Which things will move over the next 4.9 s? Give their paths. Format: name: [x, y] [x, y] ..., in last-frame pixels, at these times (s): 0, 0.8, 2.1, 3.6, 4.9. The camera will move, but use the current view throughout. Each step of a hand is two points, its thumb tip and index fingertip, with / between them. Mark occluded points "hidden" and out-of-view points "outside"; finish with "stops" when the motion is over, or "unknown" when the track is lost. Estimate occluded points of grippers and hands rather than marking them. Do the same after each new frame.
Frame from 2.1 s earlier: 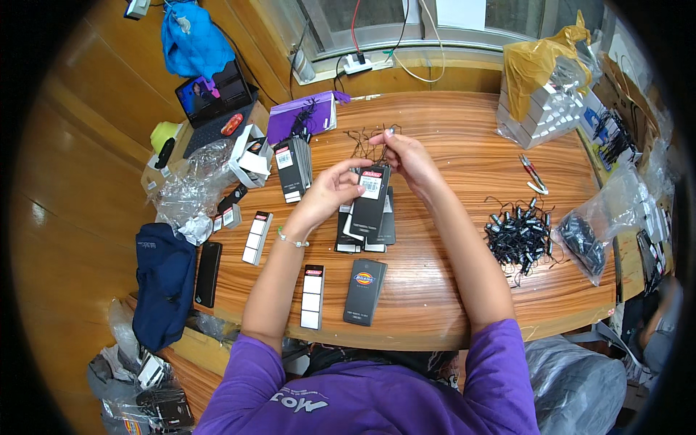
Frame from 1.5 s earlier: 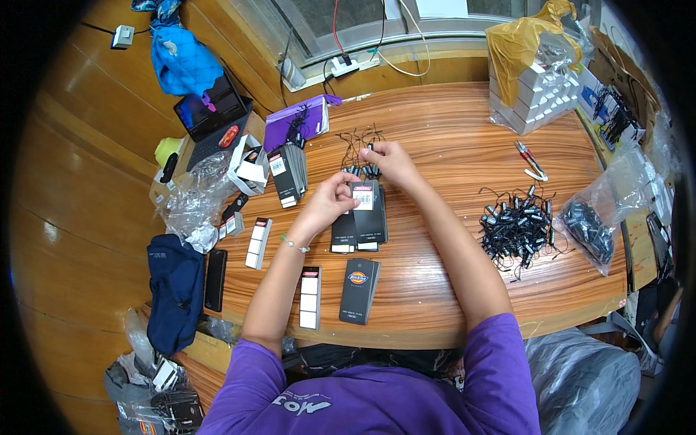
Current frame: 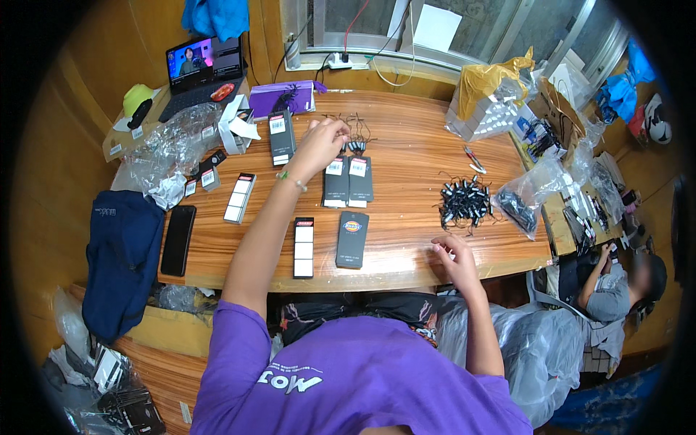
stack of small barcode tags: [208, 178] [208, 178] [207, 178] [347, 226] [372, 222]
left hand: [348, 139]/[348, 135] [361, 119]/[354, 112] [227, 189]/[213, 175] [334, 228]/[333, 211] [223, 178]/[221, 180]
right hand: [436, 251]/[437, 246] [428, 246]/[428, 246] [383, 219]/[382, 210] [348, 237]/[357, 203] [374, 231]/[379, 197]

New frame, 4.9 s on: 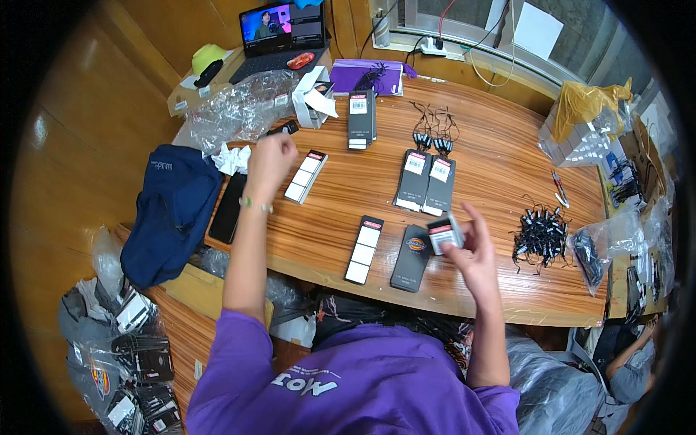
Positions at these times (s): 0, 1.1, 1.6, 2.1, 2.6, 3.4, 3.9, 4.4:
stack of small barcode tags: [445, 234] [475, 267] [460, 258] [462, 250] stops
dark gray Dickies logo tag: [412, 258] [412, 258] [412, 258] [412, 258] [414, 252] [434, 272] [433, 276] [463, 284]
small barcode tag with red header: hidden hidden hidden [460, 253] [459, 250] [431, 262] [438, 266] [468, 278]
left hand: [293, 149]/[290, 150] [466, 283]/[487, 252] [451, 269]/[466, 252] [449, 264]/[480, 224] [402, 262]/[412, 217] [421, 259]/[426, 239] [428, 265]/[434, 250] [463, 274]/[467, 262]
right hand: [445, 245]/[460, 207] [461, 274]/[493, 243] [488, 270]/[493, 259] [493, 267]/[494, 260] [464, 253]/[472, 232] [528, 255]/[530, 247] [548, 252]/[552, 251] [595, 242]/[603, 232]

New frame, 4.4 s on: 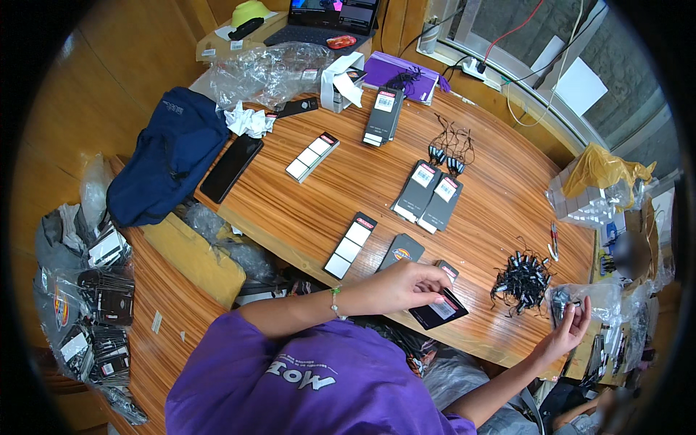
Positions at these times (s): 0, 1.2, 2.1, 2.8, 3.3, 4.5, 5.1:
dark gray Dickies logo tag: [438, 311] [464, 333] [427, 270] [435, 262] [440, 265] [432, 220] [419, 265]
small barcode tag with red header: [444, 307] [463, 331] [434, 264] [435, 264] [439, 267] hidden hidden
black cord with plastic seal: hidden [494, 313] [477, 283] [445, 267] [446, 270] [450, 269] [485, 270]
left hand: [441, 301]/[447, 290] [463, 328]/[472, 323] [425, 262]/[434, 251] [429, 262]/[433, 252] [429, 272]/[431, 265] [428, 275]/[445, 270] [427, 273]/[440, 268]
right hand: [573, 306]/[583, 298] [504, 313]/[516, 307] [533, 306]/[548, 285] [446, 272]/[454, 269] [447, 270]/[456, 270] [453, 274]/[454, 261] [528, 270]/[524, 267]

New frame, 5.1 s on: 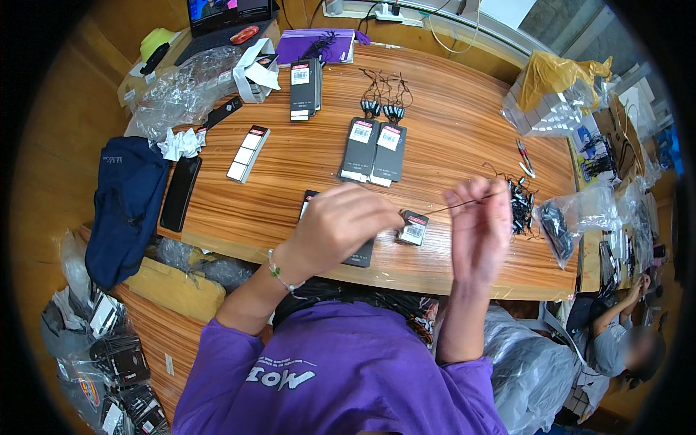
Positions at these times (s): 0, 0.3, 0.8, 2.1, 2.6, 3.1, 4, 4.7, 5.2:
dark gray Dickies logo tag: [373, 224] [374, 246] [410, 282] [390, 285] [388, 280] [399, 252] [391, 224] [402, 222] [401, 228]
small barcode tag with red header: hidden [379, 236] [410, 276] [389, 280] [386, 273] [387, 256] [388, 222] hidden hidden
long narrow tag with white panels and white back: [308, 208] [308, 208] [309, 226] [393, 229] [371, 203] [386, 247] hidden [398, 223] [405, 229]
black cord with plastic seal: [446, 208] [423, 232] [432, 253] [402, 238] [401, 241] [426, 231] [413, 216] [390, 207] [384, 203]
left hand: [385, 229]/[396, 220] [372, 229]/[384, 202] [309, 223]/[311, 186] [386, 231]/[390, 217] [382, 233]/[393, 223] [386, 242]/[395, 238] [388, 215]/[393, 202] [385, 214]/[385, 193] [378, 211]/[377, 189]
right hand: [495, 195]/[490, 193] [491, 222]/[488, 204] [449, 231]/[447, 222] [409, 229]/[418, 219] [409, 226]/[413, 210] [496, 212]/[486, 205] [424, 218]/[424, 200] [432, 218]/[444, 197] [438, 215]/[449, 194]

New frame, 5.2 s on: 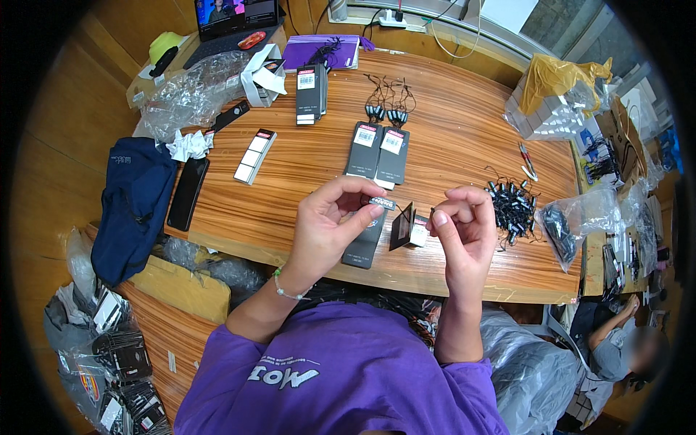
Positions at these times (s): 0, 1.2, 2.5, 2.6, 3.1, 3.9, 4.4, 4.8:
dark gray Dickies logo tag: [401, 227] [375, 215] [356, 219] [357, 221] [393, 200] [383, 227] [387, 228] [366, 237]
long narrow tag with white panels and white back: [402, 225] [376, 219] [372, 209] [375, 210] [382, 212] [370, 235] [368, 238] [351, 230]
black cord with plastic seal: [385, 203] [369, 165] [377, 190] [377, 190] [379, 189] [363, 198] [368, 203] [361, 218]
left hand: [379, 211]/[378, 189] [355, 165]/[356, 151] [364, 193]/[362, 185] [365, 194]/[363, 185] [363, 193]/[365, 182] [364, 201]/[367, 192] stops
right hand: [437, 215]/[448, 194] [386, 207]/[386, 192] [388, 200]/[390, 192] [388, 201]/[388, 194] [405, 208]/[405, 195] [377, 216]/[373, 213] [403, 200]/[400, 205] [391, 221]/[388, 221]

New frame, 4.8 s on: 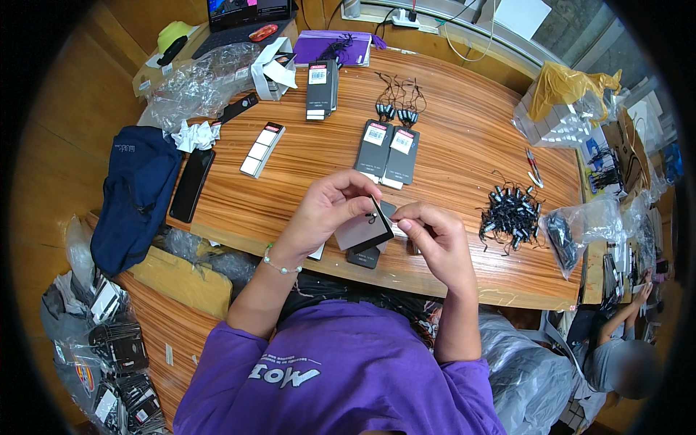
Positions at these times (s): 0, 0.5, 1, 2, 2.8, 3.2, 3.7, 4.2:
dark gray Dickies logo tag: [375, 236] [375, 247] [379, 250] [367, 282] [371, 272] [374, 261] [383, 260] [394, 259]
small barcode tag with red header: [398, 225] hidden hidden [414, 247] hidden hidden hidden hidden
long narrow tag with white panels and white back: [360, 228] [362, 240] [363, 240] [361, 265] [363, 255] [369, 243] [376, 236] [369, 244]
black cord with plastic seal: [371, 216] [371, 227] [386, 227] [385, 232] [388, 245] [394, 232] stops
left hand: [372, 201]/[377, 196] [375, 207]/[384, 210] [387, 221]/[382, 214] [382, 243]/[396, 215] [383, 246]/[395, 228] [390, 235]/[401, 209] [391, 224]/[393, 200] [390, 231]/[388, 208]
right hand: [401, 220]/[397, 220] [389, 235]/[389, 231] [398, 230]/[391, 224] [407, 240]/[408, 242] [404, 243]/[402, 244] [407, 234]/[403, 228] [412, 232]/[411, 230] [411, 231]/[411, 227]

